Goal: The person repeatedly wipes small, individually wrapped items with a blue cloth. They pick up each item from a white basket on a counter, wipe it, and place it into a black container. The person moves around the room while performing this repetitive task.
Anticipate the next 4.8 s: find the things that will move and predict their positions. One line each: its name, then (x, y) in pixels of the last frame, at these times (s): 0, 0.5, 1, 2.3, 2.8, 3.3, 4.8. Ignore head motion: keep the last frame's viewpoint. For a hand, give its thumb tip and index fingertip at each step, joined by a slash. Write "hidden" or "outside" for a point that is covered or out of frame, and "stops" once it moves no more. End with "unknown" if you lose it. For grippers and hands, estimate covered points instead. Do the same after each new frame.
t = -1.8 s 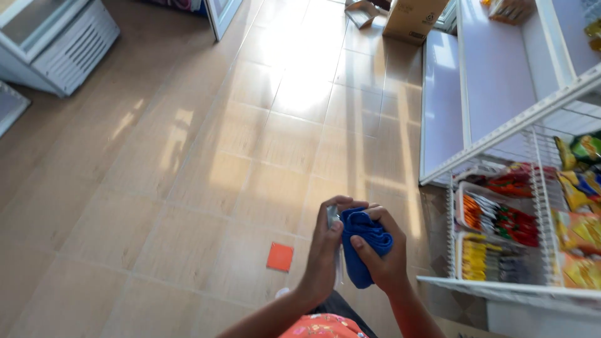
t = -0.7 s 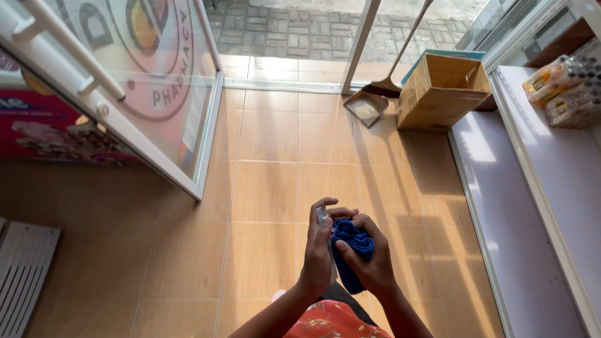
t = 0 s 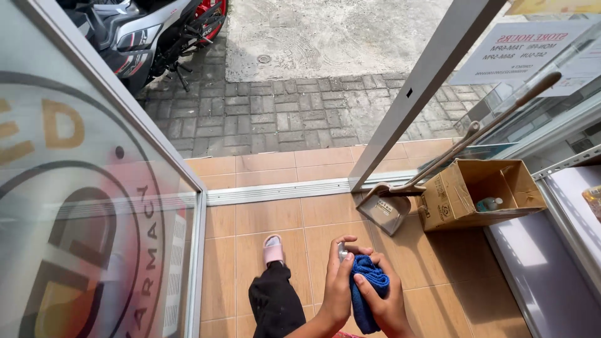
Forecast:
blue cloth: (368, 286) (351, 170) (396, 270) outside hidden hidden hidden
clear-wrapped cannula with pink cap: (343, 255) (341, 152) (411, 240) outside hidden hidden hidden
left hand: (350, 254)/(355, 238) (345, 137)/(353, 134) (417, 234)/(432, 239) unknown
right hand: (358, 276)/(364, 270) (346, 166)/(351, 164) (400, 261)/(413, 264) outside unknown

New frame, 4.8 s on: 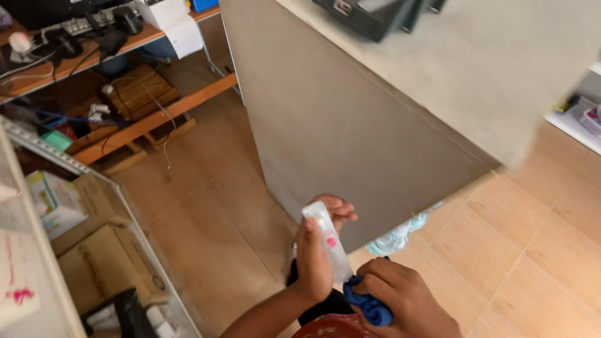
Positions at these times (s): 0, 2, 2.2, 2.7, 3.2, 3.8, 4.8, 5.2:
blue cloth: (367, 300) (291, 110) (267, 150) (270, 247) (238, 258) (256, 292) outside outside
clear-wrapped cannula with pink cap: (328, 241) outside outside outside outside hidden hidden hidden
clear-wrapped cannula with pink cap: hidden hidden (266, 115) (295, 231) (266, 222) (275, 255) outside outside
right hand: (356, 306)/(362, 288) (286, 98)/(311, 116) (255, 145)/(285, 150) (260, 235)/(287, 242) (232, 253)/(264, 247) (250, 283)/(279, 282) outside outside

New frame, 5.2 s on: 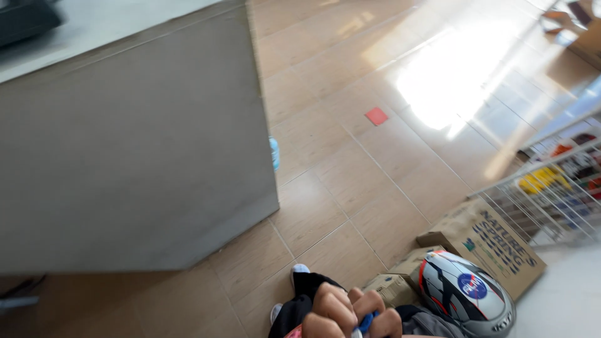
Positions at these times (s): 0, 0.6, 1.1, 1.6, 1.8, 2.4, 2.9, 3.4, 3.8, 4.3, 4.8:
blue cloth: (366, 322) outside outside outside outside outside outside (295, 316) (291, 293) (313, 218) (400, 75)
clear-wrapped cannula with pink cap: (356, 333) outside outside outside outside outside outside (271, 321) (259, 294) (285, 196) (377, 73)
left hand: (347, 330)/(343, 332) outside/(228, 323) outside outside outside outside/(288, 327) outside/(243, 330) (258, 318)/(254, 300) (254, 289)/(248, 274) (280, 186)/(279, 181) (381, 31)/(383, 31)
right hand: (383, 327)/(369, 329) outside outside outside outside outside/(301, 327) outside (278, 327)/(284, 291) (281, 298)/(286, 271) (306, 219)/(312, 199) (381, 87)/(403, 56)

